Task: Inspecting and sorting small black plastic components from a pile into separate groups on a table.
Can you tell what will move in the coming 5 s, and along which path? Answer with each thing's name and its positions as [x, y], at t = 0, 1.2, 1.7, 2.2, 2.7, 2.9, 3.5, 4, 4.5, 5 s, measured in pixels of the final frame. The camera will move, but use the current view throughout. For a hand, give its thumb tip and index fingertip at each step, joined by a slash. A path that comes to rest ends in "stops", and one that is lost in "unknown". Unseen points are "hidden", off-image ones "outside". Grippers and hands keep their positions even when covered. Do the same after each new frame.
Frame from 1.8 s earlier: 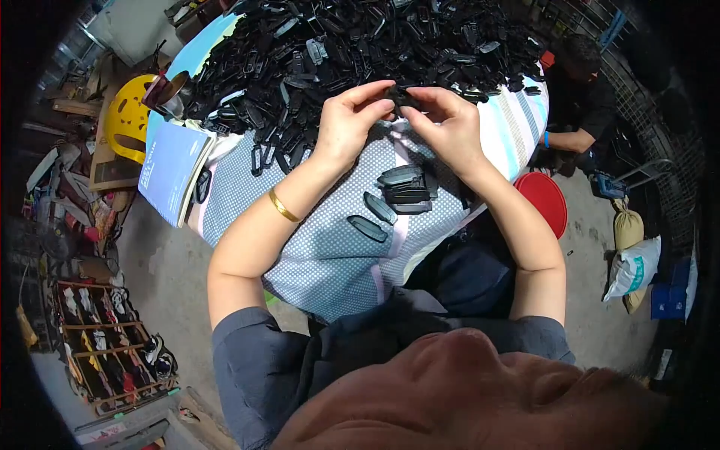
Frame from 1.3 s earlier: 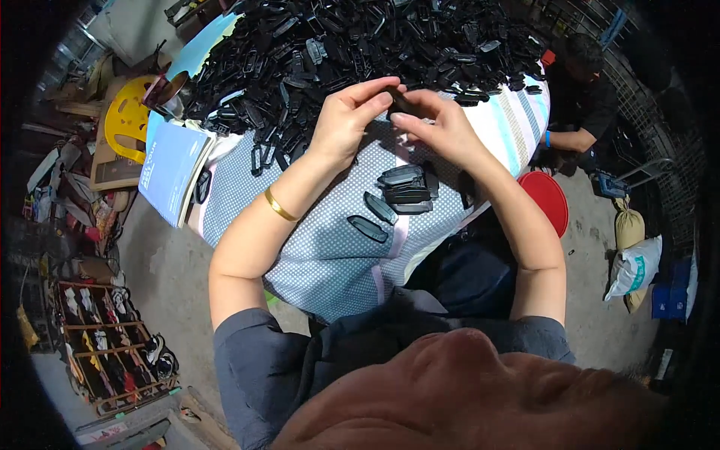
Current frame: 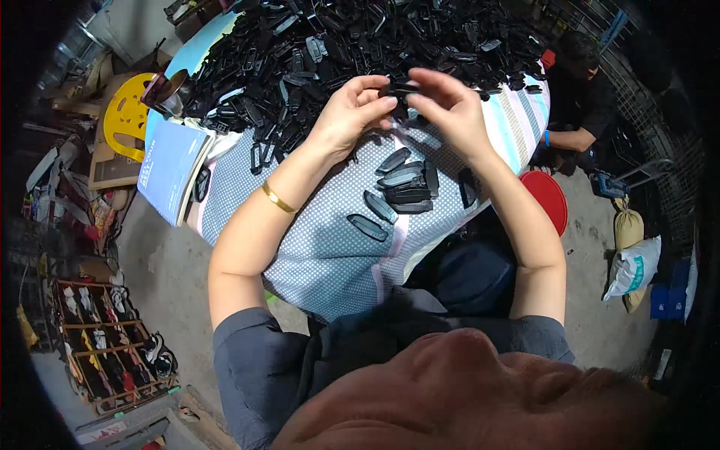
black plastic clip: [398, 90] [406, 111] [416, 176] stops
black plastic clip: hidden hidden [458, 110] [404, 98] [404, 98] [406, 97] [406, 101] [410, 137] [414, 163] [414, 163]
black plastic clip: hidden hidden hidden hidden hidden hidden hidden hidden [434, 106] [410, 106]
left hand: [390, 99]/[389, 90] [394, 103]/[401, 90] [426, 158]/[430, 160] [392, 92]/[400, 88] [393, 103]/[404, 86] [394, 108]/[402, 85] [390, 92]/[401, 80] [419, 147]/[426, 129] [428, 129]/[419, 109] [402, 113]/[405, 95]
right hand: [411, 99]/[411, 72] [410, 123]/[409, 107] [468, 115]/[467, 99] [410, 110]/[418, 95] [424, 109]/[415, 85] [420, 115]/[412, 90] [401, 115]/[406, 101] [453, 94]/[448, 72] [450, 86]/[449, 76] [414, 107]/[409, 104]

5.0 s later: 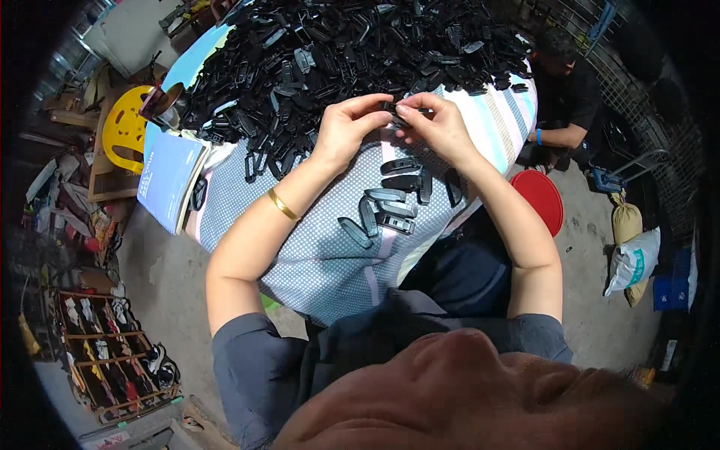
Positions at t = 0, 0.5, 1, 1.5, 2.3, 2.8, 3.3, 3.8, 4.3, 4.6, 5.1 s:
black plastic clip: [395, 111] [395, 114] [409, 160] [424, 166] [424, 166] [424, 166] [424, 166] hidden hidden hidden hidden
black plastic clip: hidden hidden hidden [402, 106] [394, 105] [379, 98] [380, 99] [380, 107] [392, 157] [390, 180] [400, 174]
left hand: [386, 118]/[389, 101] [379, 106]/[390, 94] [412, 170]/[422, 144] [373, 120]/[371, 109] [380, 110]/[384, 102] [372, 105]/[373, 91] [370, 99]/[373, 82] [371, 102]/[380, 89] [304, 200]/[283, 131] [360, 167]/[330, 105] [395, 147]/[379, 90]
right hand: [398, 111]/[393, 109] [386, 128]/[386, 129] [410, 78]/[407, 64] [421, 107]/[415, 93] [396, 104]/[387, 87] [387, 110]/[385, 86] [380, 111]/[382, 88] [380, 124]/[382, 111] [388, 173]/[373, 158] [377, 193]/[373, 179] [423, 125]/[420, 122]

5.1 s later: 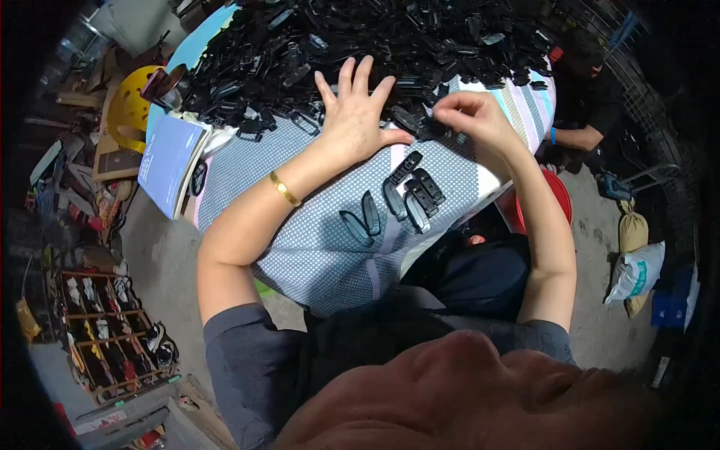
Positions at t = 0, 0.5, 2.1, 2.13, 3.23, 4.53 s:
black plastic clip: hidden [410, 85] [391, 101] [392, 101] [397, 140] [387, 181]
left hand: [405, 138]/[391, 78] [425, 149]/[427, 129] [392, 100]/[400, 88] [393, 100]/[401, 86] [411, 159]/[408, 142] [387, 80]/[396, 71]
right hand: [436, 118]/[433, 114] [422, 94]/[421, 79] [411, 101]/[410, 98] [410, 103]/[409, 100] [446, 97]/[438, 81] [416, 89]/[406, 74]

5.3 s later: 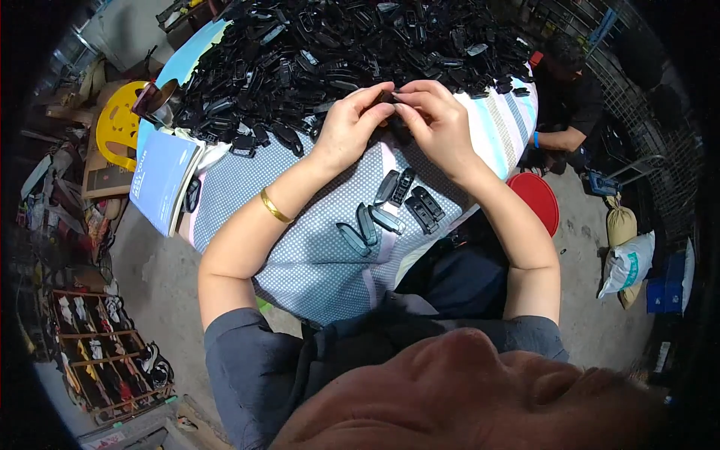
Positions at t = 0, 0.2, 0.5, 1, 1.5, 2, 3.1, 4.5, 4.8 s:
black plastic clip: [390, 101] [394, 100] [396, 104] [393, 102] [400, 124] [393, 176] stops
left hand: [385, 108]/[390, 90] [389, 109]/[392, 83] [380, 101]/[390, 85] [375, 90]/[384, 78] [388, 113]/[396, 108] [396, 147]/[403, 131] [374, 97]/[384, 89] [382, 100]/[381, 82] [380, 97]/[391, 83]
right hand: [402, 104]/[401, 97] [406, 99]/[397, 99] [406, 101]/[396, 98] [384, 115]/[391, 102] [418, 134]/[414, 112] [427, 121]/[428, 107] [416, 88]/[405, 82] [382, 119]/[391, 101] [378, 124]/[384, 118]

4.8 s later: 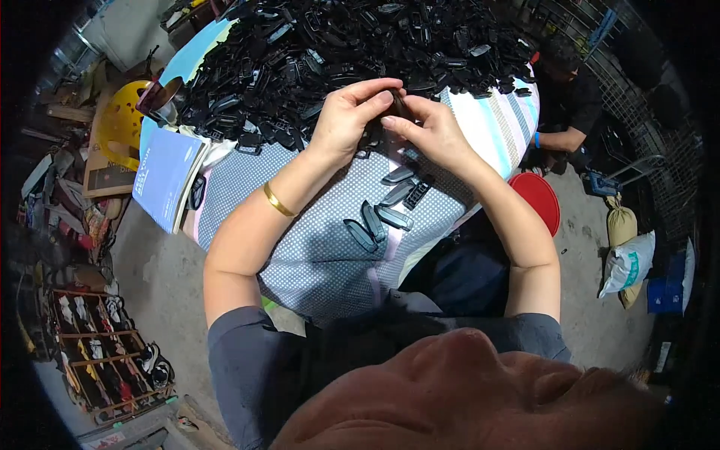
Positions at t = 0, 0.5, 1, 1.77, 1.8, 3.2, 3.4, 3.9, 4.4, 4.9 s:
black plastic clip: [399, 106] [409, 141] [403, 177] stops
black plastic clip: hidden hidden [424, 139] [401, 108] [401, 107] [396, 102] [362, 161] [353, 197] stops
left hand: [389, 96]/[399, 83] [417, 150]/[420, 140] [419, 144]/[422, 127] [389, 103]/[402, 99] [389, 103]/[402, 100] [385, 93]/[398, 85] [371, 149]/[376, 136] [344, 124]/[345, 107] [358, 104]/[360, 88] [354, 130]/[363, 113]
right hand: [386, 123]/[392, 118] [440, 113]/[436, 97] [421, 66]/[427, 54] [410, 96]/[402, 90] [410, 97]/[403, 89] [392, 121]/[395, 111] [391, 145]/[378, 126] [387, 143]/[376, 128] [394, 102]/[387, 85] [394, 97]/[388, 93]

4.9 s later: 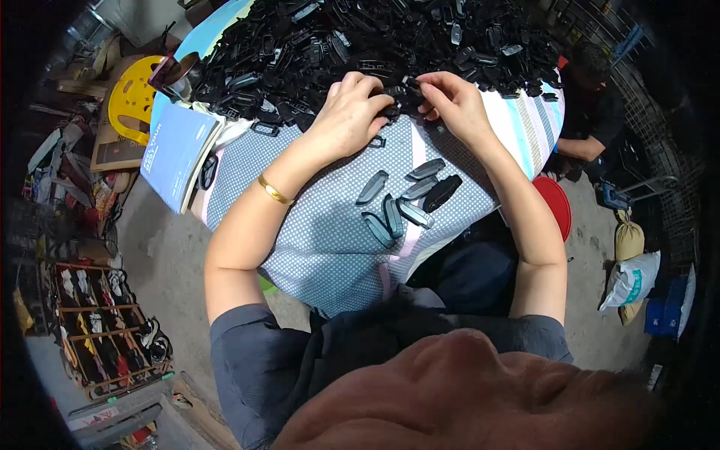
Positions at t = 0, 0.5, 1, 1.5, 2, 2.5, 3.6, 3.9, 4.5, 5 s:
black plastic clip: [409, 92] [397, 96] [398, 88] [393, 92] [394, 94] [364, 146] [357, 173] [357, 173] [357, 173] hidden
black plastic clip: hidden hidden hidden hidden hidden hidden [393, 96] [390, 100] [392, 102] [398, 141]
left hand: [376, 117]/[388, 100] [380, 98]/[390, 81] [381, 95]/[376, 71] [381, 94]/[386, 74] [380, 86]/[391, 74] [375, 129]/[383, 118] [388, 110]/[383, 93] [381, 105]/[380, 84] [376, 92]/[391, 81] [406, 158]/[411, 140]
right hand: [421, 87]/[415, 82] [410, 98]/[403, 86] [410, 88]/[398, 79] [406, 91]/[396, 82] [391, 105]/[397, 94] [380, 145]/[380, 123] [409, 88]/[404, 77] [400, 100]/[397, 98] [383, 124]/[390, 115] [420, 92]/[412, 78]

